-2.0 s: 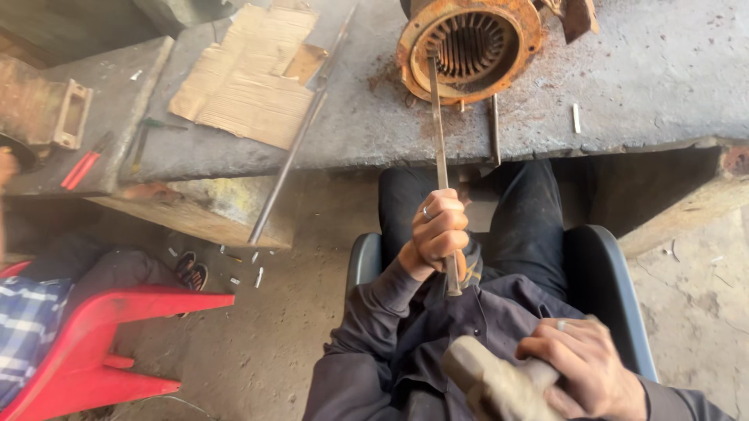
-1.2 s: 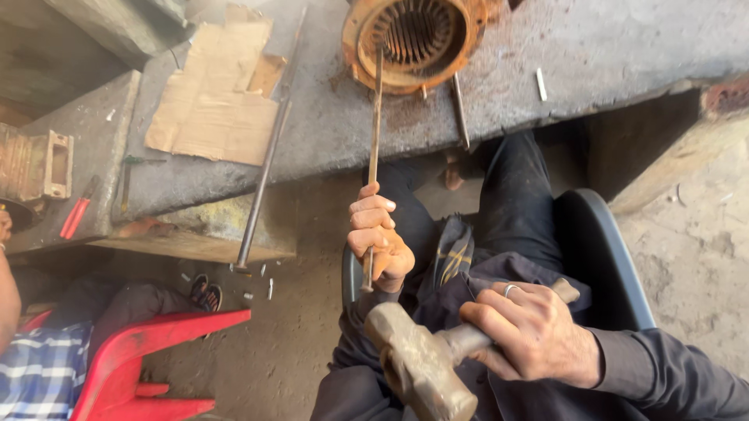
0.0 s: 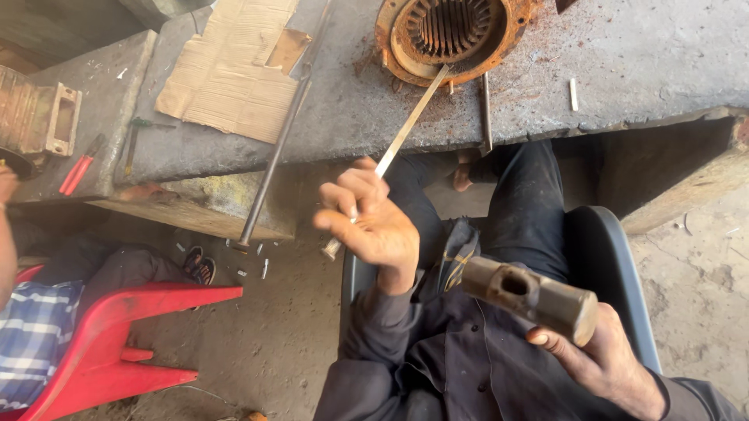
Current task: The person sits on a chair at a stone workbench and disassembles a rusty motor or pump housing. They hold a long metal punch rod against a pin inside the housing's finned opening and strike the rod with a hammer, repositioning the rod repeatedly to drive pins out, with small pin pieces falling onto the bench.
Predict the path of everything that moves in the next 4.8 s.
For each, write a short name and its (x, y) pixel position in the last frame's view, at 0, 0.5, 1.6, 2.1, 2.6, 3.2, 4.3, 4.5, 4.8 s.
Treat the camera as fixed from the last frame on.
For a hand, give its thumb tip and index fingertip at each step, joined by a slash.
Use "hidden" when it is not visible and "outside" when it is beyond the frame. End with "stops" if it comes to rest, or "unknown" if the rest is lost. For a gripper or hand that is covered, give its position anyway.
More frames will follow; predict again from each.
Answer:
long flat metal punch rod: (387, 160) (339, 162) hidden hidden hidden (300, 151) (298, 163) (282, 159) (294, 161)
short sledge hammer: (541, 306) (555, 284) (492, 248) (486, 256) (496, 251) (486, 235) (488, 236) (475, 234) (479, 232)
left hand: (316, 224)/(356, 206) (259, 273)/(310, 227) unknown
right hand: (535, 342)/(528, 307) (546, 318)/(546, 297) (492, 269)/(489, 281) (469, 261)/(475, 274) (478, 253)/(489, 267) (476, 239)/(490, 259) (478, 267)/(473, 270) (469, 255)/(468, 273) (473, 255)/(473, 273)

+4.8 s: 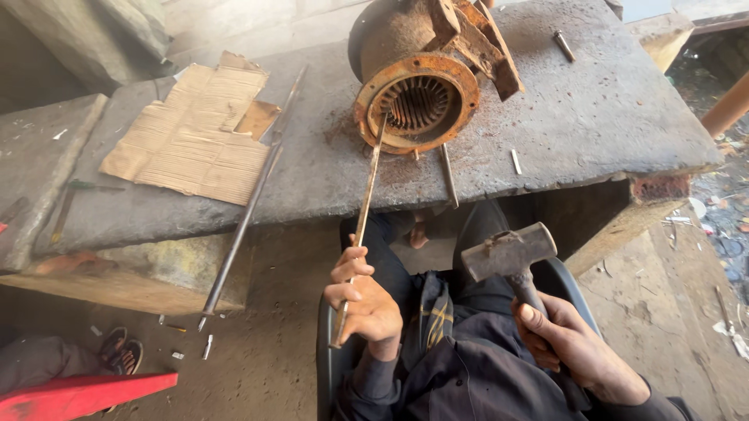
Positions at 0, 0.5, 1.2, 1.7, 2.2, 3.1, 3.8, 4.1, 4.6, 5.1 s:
long flat metal punch rod: (362, 227) (371, 227) (406, 260) (407, 259) (422, 256) (424, 252) (434, 265) (424, 263) (415, 258) (424, 264)
short sledge hammer: (523, 284) (512, 295) outside outside outside outside outside outside outside outside
left hand: (338, 338)/(359, 288) (350, 336)/(373, 288) (401, 317)/(408, 318) (403, 316)/(411, 317) (414, 324)/(422, 317) (415, 337)/(423, 312) (437, 331)/(438, 319) (421, 334)/(429, 318) (413, 320)/(421, 312) (429, 340)/(432, 315)
right hand: (524, 306)/(522, 324) (514, 317)/(513, 333) outside/(465, 398) outside/(464, 388) outside/(490, 416) outside/(499, 405) outside/(493, 408) outside/(495, 391) outside/(502, 386) outside/(496, 402)

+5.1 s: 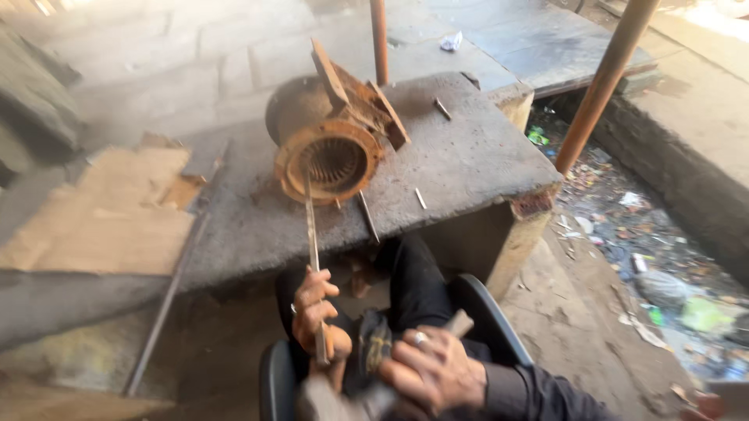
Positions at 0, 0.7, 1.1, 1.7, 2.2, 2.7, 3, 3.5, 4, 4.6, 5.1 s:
long flat metal punch rod: (315, 263) (318, 267) (320, 257) (318, 253) (324, 255) (315, 253) (322, 251) (332, 240) (305, 243) (300, 250) (297, 254)
short sledge hammer: (374, 400) (368, 384) (425, 294) (433, 293) (439, 299) (435, 298) (429, 285) (420, 249) (391, 256) (426, 302) (418, 305)
left hand: (323, 324)/(330, 309) (333, 324)/(335, 309) (335, 316)/(338, 303) (328, 315)/(333, 304) (336, 300)/(336, 297) (351, 297)/(339, 294) (364, 295)/(353, 287) (351, 294)/(349, 283) (319, 289)/(321, 291) (308, 305)/(315, 297) (303, 331)/(310, 303)
right hand: (387, 400)/(384, 365) (378, 393)/(382, 355) (435, 324)/(431, 332) (423, 313)/(423, 309) (422, 316)/(429, 319) (420, 320)/(431, 324) (419, 313)/(419, 310) (416, 281)/(421, 284) (411, 296)/(409, 306) (432, 346)/(451, 344) (411, 319)/(425, 330)

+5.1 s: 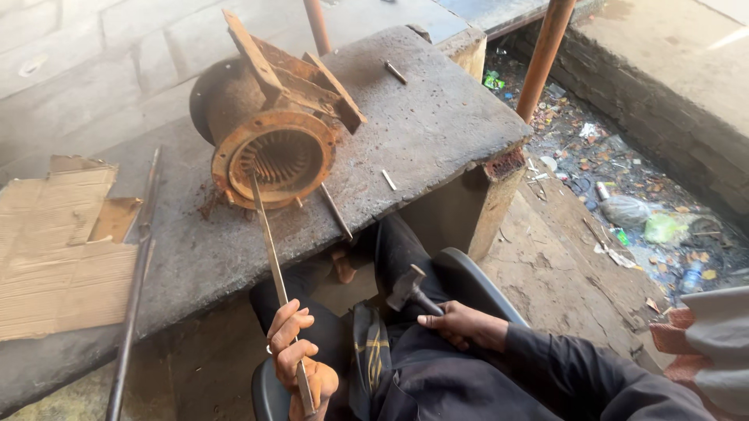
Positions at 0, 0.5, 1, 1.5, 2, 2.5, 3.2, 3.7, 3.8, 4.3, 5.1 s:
short sledge hammer: (426, 304) (425, 305) (427, 305) (418, 318) stops
left hand: (310, 389)/(309, 344) (304, 371)/(309, 343) (307, 374)/(312, 344) (306, 380)/(312, 345) (297, 368)/(307, 348) (299, 382)/(309, 350) (301, 371)/(303, 351) (302, 386)/(305, 355) (297, 383)/(304, 355) (295, 379)/(304, 350) (304, 384)/(306, 349)
right hand: (418, 316)/(434, 324) (418, 323)/(433, 322) (428, 329)/(447, 315) (606, 334)/(581, 338) (686, 399)/(665, 372) (424, 316)/(406, 321) (561, 302)/(506, 258) (424, 342)/(421, 294) (425, 340)/(420, 292) (414, 315)/(415, 273) (466, 298)/(464, 252)

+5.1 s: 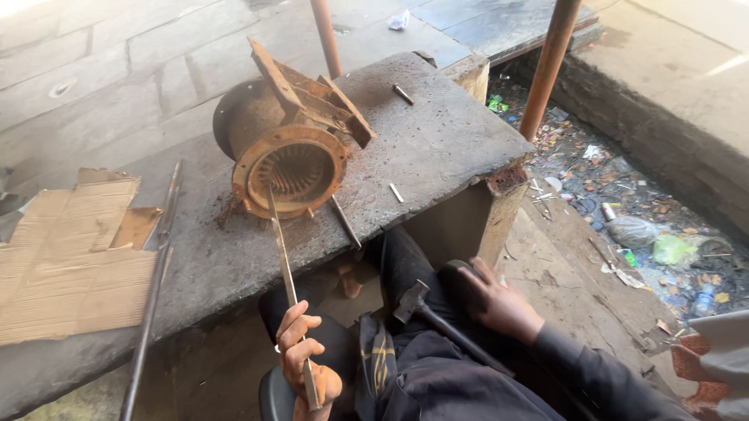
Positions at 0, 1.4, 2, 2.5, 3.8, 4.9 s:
long flat metal punch rod: (290, 295) (282, 281) (275, 295) (272, 294) (279, 299) (274, 306)
short sledge hammer: (434, 319) (434, 319) (434, 319) (434, 319) (431, 298) outside
left hand: (316, 373)/(317, 344) (300, 358)/(308, 335) (287, 375)/(299, 347) (293, 366)/(296, 347) (310, 347)/(298, 347) (294, 335)/(314, 342)
right hand: (469, 305)/(467, 261) (413, 306)/(421, 261) (403, 314)/(412, 237) (398, 267)/(397, 220) (434, 317)/(439, 324) outside

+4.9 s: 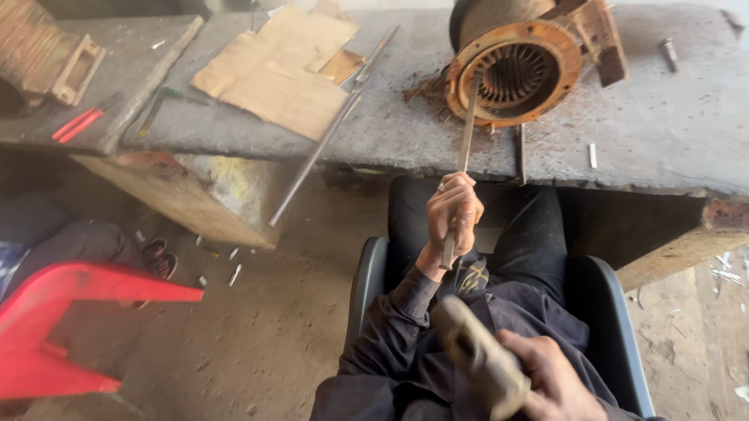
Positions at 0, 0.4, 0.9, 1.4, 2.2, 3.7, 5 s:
short sledge hammer: (491, 363) (465, 350) (467, 341) (460, 328) (471, 345) (465, 345) (473, 314)
left hand: (470, 199)/(470, 220) (448, 216)/(459, 230) (446, 210)/(461, 227) (439, 200)/(454, 219) (456, 204)/(464, 223) (449, 197)/(460, 215) (456, 187)/(463, 210)
right hand: (499, 381)/(496, 340) (452, 365)/(463, 339) (460, 363)/(471, 338) (455, 354)/(465, 330) (460, 363)/(468, 335) (456, 354)/(465, 329) (466, 334)/(481, 316)

